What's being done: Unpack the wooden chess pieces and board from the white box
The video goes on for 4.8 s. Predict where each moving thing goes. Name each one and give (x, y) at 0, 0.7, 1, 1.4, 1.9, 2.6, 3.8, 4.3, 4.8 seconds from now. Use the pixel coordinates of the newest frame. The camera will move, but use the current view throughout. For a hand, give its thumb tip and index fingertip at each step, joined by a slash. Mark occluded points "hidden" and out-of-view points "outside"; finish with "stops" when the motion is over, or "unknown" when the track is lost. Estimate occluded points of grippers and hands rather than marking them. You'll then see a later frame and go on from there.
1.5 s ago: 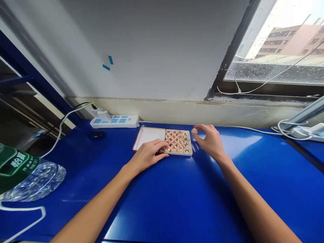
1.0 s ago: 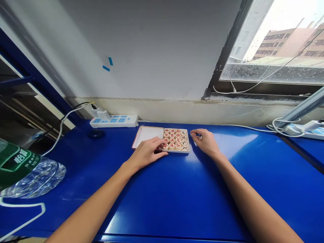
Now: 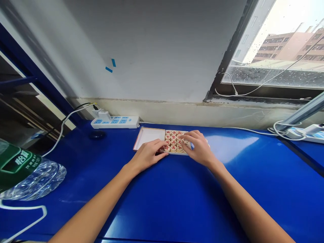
round wooden chess piece, red character: hidden (187, 142) (187, 144) (200, 142) (195, 143) hidden hidden hidden hidden
round wooden chess piece, red character: hidden hidden hidden hidden hidden (180, 139) (194, 143) stops
round wooden chess piece, red character: hidden hidden hidden hidden hidden hidden hidden (181, 136) (197, 137)
left hand: (167, 154)/(168, 148) (167, 154)/(169, 148) (167, 153)/(168, 147) (167, 154)/(168, 148) (167, 153)/(168, 148) (168, 154)/(169, 148) (170, 153)/(173, 140) stops
right hand: (183, 143)/(179, 140) (189, 146)/(185, 143) (187, 145)/(187, 142) (200, 140)/(200, 140) (199, 145)/(197, 145) (182, 142)/(181, 141) (196, 146)/(192, 143) (185, 139)/(178, 136) (197, 138)/(193, 137)

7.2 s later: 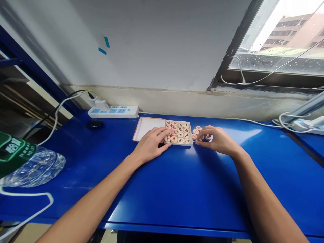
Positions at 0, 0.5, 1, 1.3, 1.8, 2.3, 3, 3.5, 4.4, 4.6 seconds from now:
round wooden chess piece, red character: hidden hidden (180, 134) (202, 128) (206, 140) (208, 142) (210, 144) (211, 144) (209, 149) (209, 149)
right hand: (198, 142)/(198, 142) (188, 136)/(187, 135) (181, 136)/(179, 134) (202, 130)/(201, 126) (204, 139)/(205, 137) (200, 137)/(197, 131) (204, 132)/(201, 126) (205, 141)/(204, 123) (209, 138)/(208, 126) (208, 134)/(209, 127)

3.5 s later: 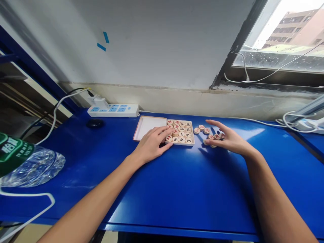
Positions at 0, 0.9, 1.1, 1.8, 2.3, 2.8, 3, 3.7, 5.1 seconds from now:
round wooden chess piece, red character: hidden hidden hidden hidden hidden (177, 132) (199, 129) (205, 132) hidden
right hand: (206, 141)/(205, 122) (211, 137)/(210, 126) (210, 134)/(211, 126) (215, 136)/(217, 132) (195, 132)/(191, 129) (180, 135)/(178, 133) (199, 130)/(199, 128) (194, 131)/(191, 128) (201, 136)/(200, 137)

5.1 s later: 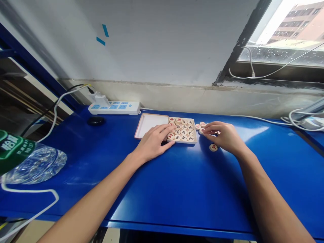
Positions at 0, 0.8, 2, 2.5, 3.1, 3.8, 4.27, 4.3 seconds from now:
round wooden chess piece, red character: (179, 119) (177, 121) (213, 135) hidden hidden hidden hidden hidden
round wooden chess piece, red character: (172, 119) (172, 119) (172, 119) (172, 119) (179, 121) (210, 137) (208, 135) (208, 135)
left hand: (174, 141)/(177, 128) (174, 142)/(177, 127) (172, 137)/(174, 135) (170, 135)/(171, 134) (168, 134)/(167, 136) stops
right hand: (204, 133)/(203, 135) (180, 124)/(178, 122) (214, 137)/(215, 138) (180, 123)/(171, 118) (181, 124)/(177, 122) (210, 138)/(206, 136) (209, 137)/(204, 134) (208, 137)/(203, 134)

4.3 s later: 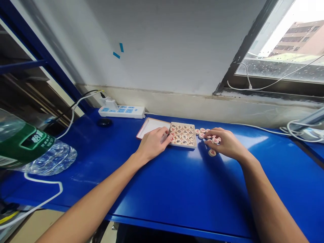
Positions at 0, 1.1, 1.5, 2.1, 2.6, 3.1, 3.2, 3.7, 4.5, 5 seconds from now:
round wooden chess piece, red character: hidden (177, 131) (207, 132) (205, 140) (208, 138) hidden hidden hidden hidden hidden
round wooden chess piece, red character: hidden hidden (172, 134) (172, 134) (172, 134) (172, 134) (172, 134) (174, 134) (205, 139) hidden
right hand: (208, 142)/(203, 139) (179, 132)/(176, 130) (207, 135)/(207, 132) (207, 142)/(206, 142) (210, 141)/(207, 139) (196, 136)/(193, 134) (187, 137)/(180, 133) (177, 137)/(175, 138) (206, 141)/(206, 142) (195, 136)/(193, 135)

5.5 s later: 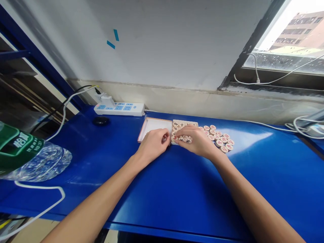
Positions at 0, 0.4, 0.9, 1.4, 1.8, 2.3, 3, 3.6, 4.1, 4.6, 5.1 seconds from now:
white chess box with hinged lid: (178, 132) (178, 132) (178, 132) (177, 134) (177, 138) stops
round wooden chess piece, red character: (175, 138) (177, 136) (211, 136) (212, 142) hidden hidden hidden hidden hidden hidden hidden
round wooden chess piece, black character: hidden hidden (196, 128) (196, 128) (196, 128) (194, 131) (195, 131) (214, 129) (213, 139) (217, 138) (215, 135)
left hand: (169, 138)/(169, 141) (170, 138)/(170, 140) (174, 140)/(175, 141) (176, 142)/(172, 147) (177, 146)/(171, 150) (174, 140)/(174, 141) stops
right hand: (178, 141)/(175, 141) (179, 140)/(181, 138) (211, 138)/(209, 135) (215, 144)/(212, 142) (200, 135)/(197, 134) (192, 133)/(190, 131) (192, 132)/(194, 123) (211, 129)/(215, 123) (212, 143)/(207, 140) (215, 141)/(212, 139) (212, 135)/(210, 136)

